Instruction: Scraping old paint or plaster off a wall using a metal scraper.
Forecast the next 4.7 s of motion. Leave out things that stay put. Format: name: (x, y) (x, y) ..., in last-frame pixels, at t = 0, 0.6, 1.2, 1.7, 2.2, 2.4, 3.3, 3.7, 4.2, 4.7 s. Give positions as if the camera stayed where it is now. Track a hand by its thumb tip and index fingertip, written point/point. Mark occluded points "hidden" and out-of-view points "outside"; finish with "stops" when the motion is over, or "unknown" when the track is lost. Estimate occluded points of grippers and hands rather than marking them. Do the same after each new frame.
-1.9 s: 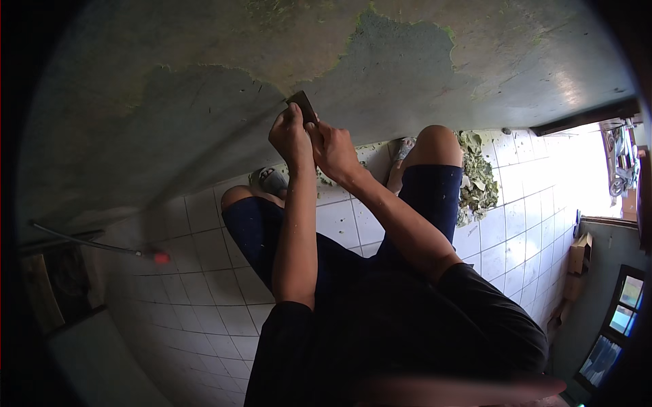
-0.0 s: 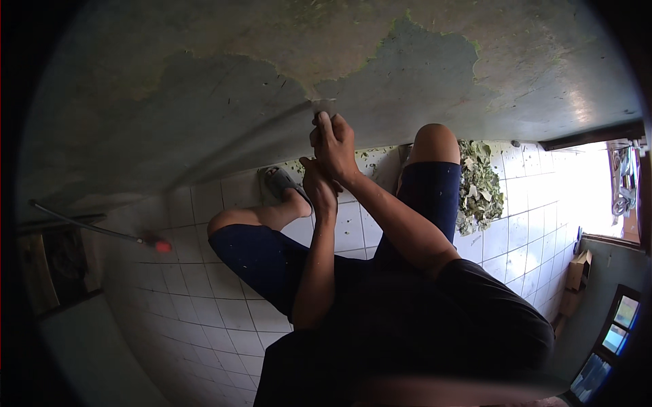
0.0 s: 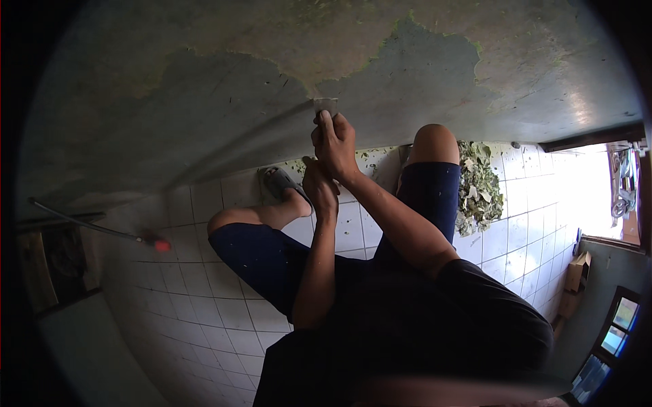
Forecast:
metal scraper with wooden handle: (324, 112) (323, 105) (326, 114) (339, 94) (332, 108) (331, 109) (322, 110) (324, 109) (323, 106) (323, 103)
left hand: (308, 156)/(328, 165) (298, 146)/(302, 156) (306, 158)/(306, 165) (307, 134)/(314, 146) unknown
right hand: (322, 112)/(318, 126) (320, 105)/(309, 121) (324, 110)/(314, 127) (339, 88)/(328, 106) (330, 106)/(324, 124) (326, 106)/(322, 124) (317, 107)/(316, 126) (318, 107)/(318, 126) (317, 104)/(317, 125) (316, 100)/(312, 119)

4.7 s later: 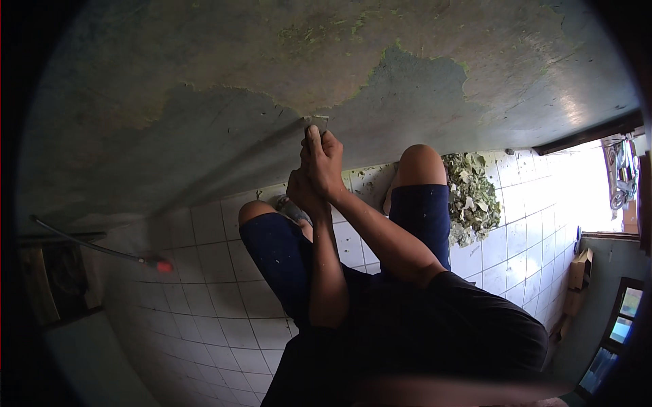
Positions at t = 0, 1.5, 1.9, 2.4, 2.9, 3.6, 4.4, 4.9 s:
metal scraper with wooden handle: (317, 126) (318, 125) (319, 123) (361, 82) (330, 131) (319, 135) (372, 109) (319, 137)
left hand: (306, 165)/(309, 175) (306, 163)/(312, 173) (298, 169)/(305, 179) (321, 130)/(330, 146) (312, 176)/(314, 185) (298, 175)/(300, 185) (325, 147)/(330, 161) (299, 181)/(302, 185)
right hand: (310, 125)/(308, 144) (315, 126)/(316, 146) (316, 122)/(311, 142) (362, 89)/(350, 110) (328, 131)/(322, 148) (320, 131)/(312, 151) (372, 109)/(359, 130) (318, 134)/(312, 153)

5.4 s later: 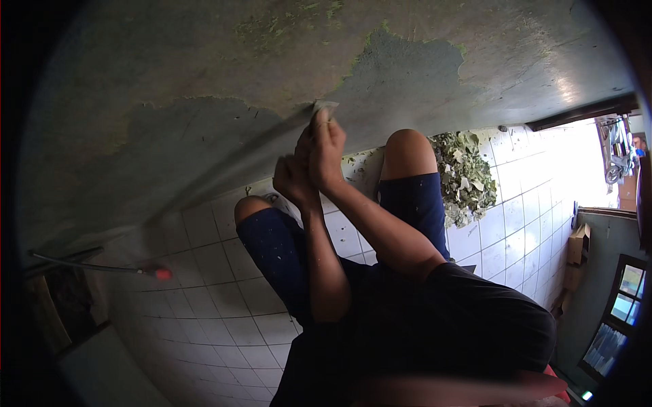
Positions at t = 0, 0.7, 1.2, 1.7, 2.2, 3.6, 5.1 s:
metal scraper with wooden handle: (324, 112) (309, 126) (317, 122) (319, 118) (316, 119) (354, 76) (336, 110)
left hand: (291, 157)/(298, 166) (287, 171)/(292, 181) (294, 167)/(298, 173) (286, 164)/(293, 174) (293, 165)/(300, 175) (311, 129)/(320, 142) (309, 158)/(317, 167)
right hand: (318, 110)/(309, 133) (308, 122)/(303, 143) (314, 121)/(309, 143) (317, 115)/(311, 138) (313, 116)/(309, 137) (353, 80)/(342, 105) (336, 108)/(329, 130)

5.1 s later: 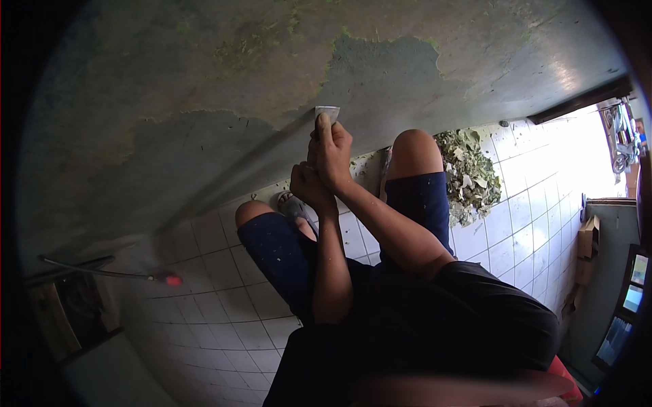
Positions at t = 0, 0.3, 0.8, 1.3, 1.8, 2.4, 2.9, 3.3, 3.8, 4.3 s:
metal scraper with wooden handle: (326, 116) (315, 126) (308, 130) (349, 81) (311, 127) (341, 96) (315, 132) (378, 121) (407, 134) (477, 115)
left hand: (304, 164)/(313, 172) (298, 174)/(304, 179) (289, 178)/(294, 185) (302, 137)/(310, 150) (301, 169)/(304, 178) (308, 148)/(318, 161) (333, 163)/(333, 167) (377, 150)/(377, 152) (403, 135)/(397, 142) (485, 95)/(464, 103)
right hand: (323, 114)/(319, 135) (311, 124)/(305, 145) (306, 127)/(301, 148) (344, 81)/(332, 107) (304, 123)/(303, 143) (338, 94)/(327, 119) (314, 135)/(315, 149) (374, 130)/(372, 145) (416, 139)/(405, 153) (467, 142)/(473, 131)

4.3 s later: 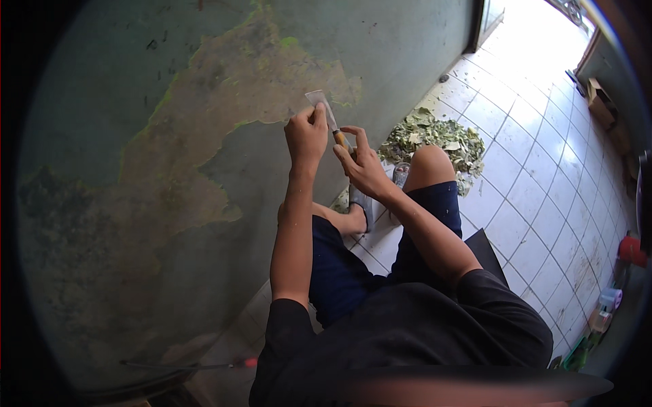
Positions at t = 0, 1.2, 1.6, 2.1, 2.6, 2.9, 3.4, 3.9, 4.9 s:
metal scraper with wooden handle: (332, 122) (353, 96) (352, 92) (355, 90) (356, 90) (354, 94) (355, 90) (357, 85) (351, 87)
left hand: (321, 105)/(319, 122) (356, 94)/(351, 104) (353, 94)/(349, 98) (356, 91)/(352, 96) (355, 93)/(352, 98) (355, 93)/(351, 98) (354, 91)/(350, 97) (355, 89)/(350, 95) (354, 87)/(348, 91)
right hand: (336, 149)/(344, 134) (359, 112)/(357, 103) (357, 112)/(355, 103) (360, 109)/(359, 99) (361, 109)/(361, 102) (360, 109)/(359, 101) (357, 108)/(357, 100) (358, 105)/(358, 96) (359, 104)/(358, 93)

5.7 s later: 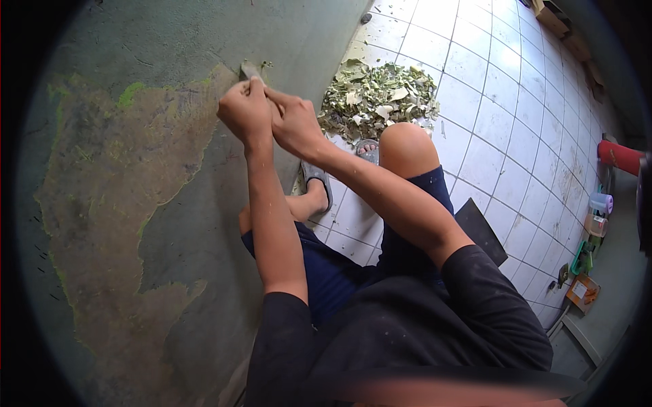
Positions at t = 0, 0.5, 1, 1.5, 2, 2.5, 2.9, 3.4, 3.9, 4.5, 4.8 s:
metal scraper with wooden handle: (256, 76) (254, 77) (251, 82) (250, 81) (245, 81) (247, 72) (242, 65) (242, 55) (238, 59) (235, 50) (240, 70)
left hand: (257, 75)/(253, 82) (256, 76)/(252, 83) (252, 74)/(249, 83) (249, 75)/(247, 86) (245, 76)/(243, 86) (247, 67)/(244, 78) (242, 64)/(241, 78) (240, 59)/(238, 73) (235, 59)/(238, 74) (233, 54)/(235, 70) (235, 63)/(237, 78)
right hand: (267, 98)/(264, 80) (272, 99)/(265, 85) (264, 101)/(260, 81) (264, 103)/(259, 83) (263, 104)/(255, 84) (264, 96)/(257, 76) (260, 104)/(253, 79) (258, 96)/(249, 72) (257, 99)/(251, 73) (253, 95)/(246, 64) (256, 103)/(248, 72)

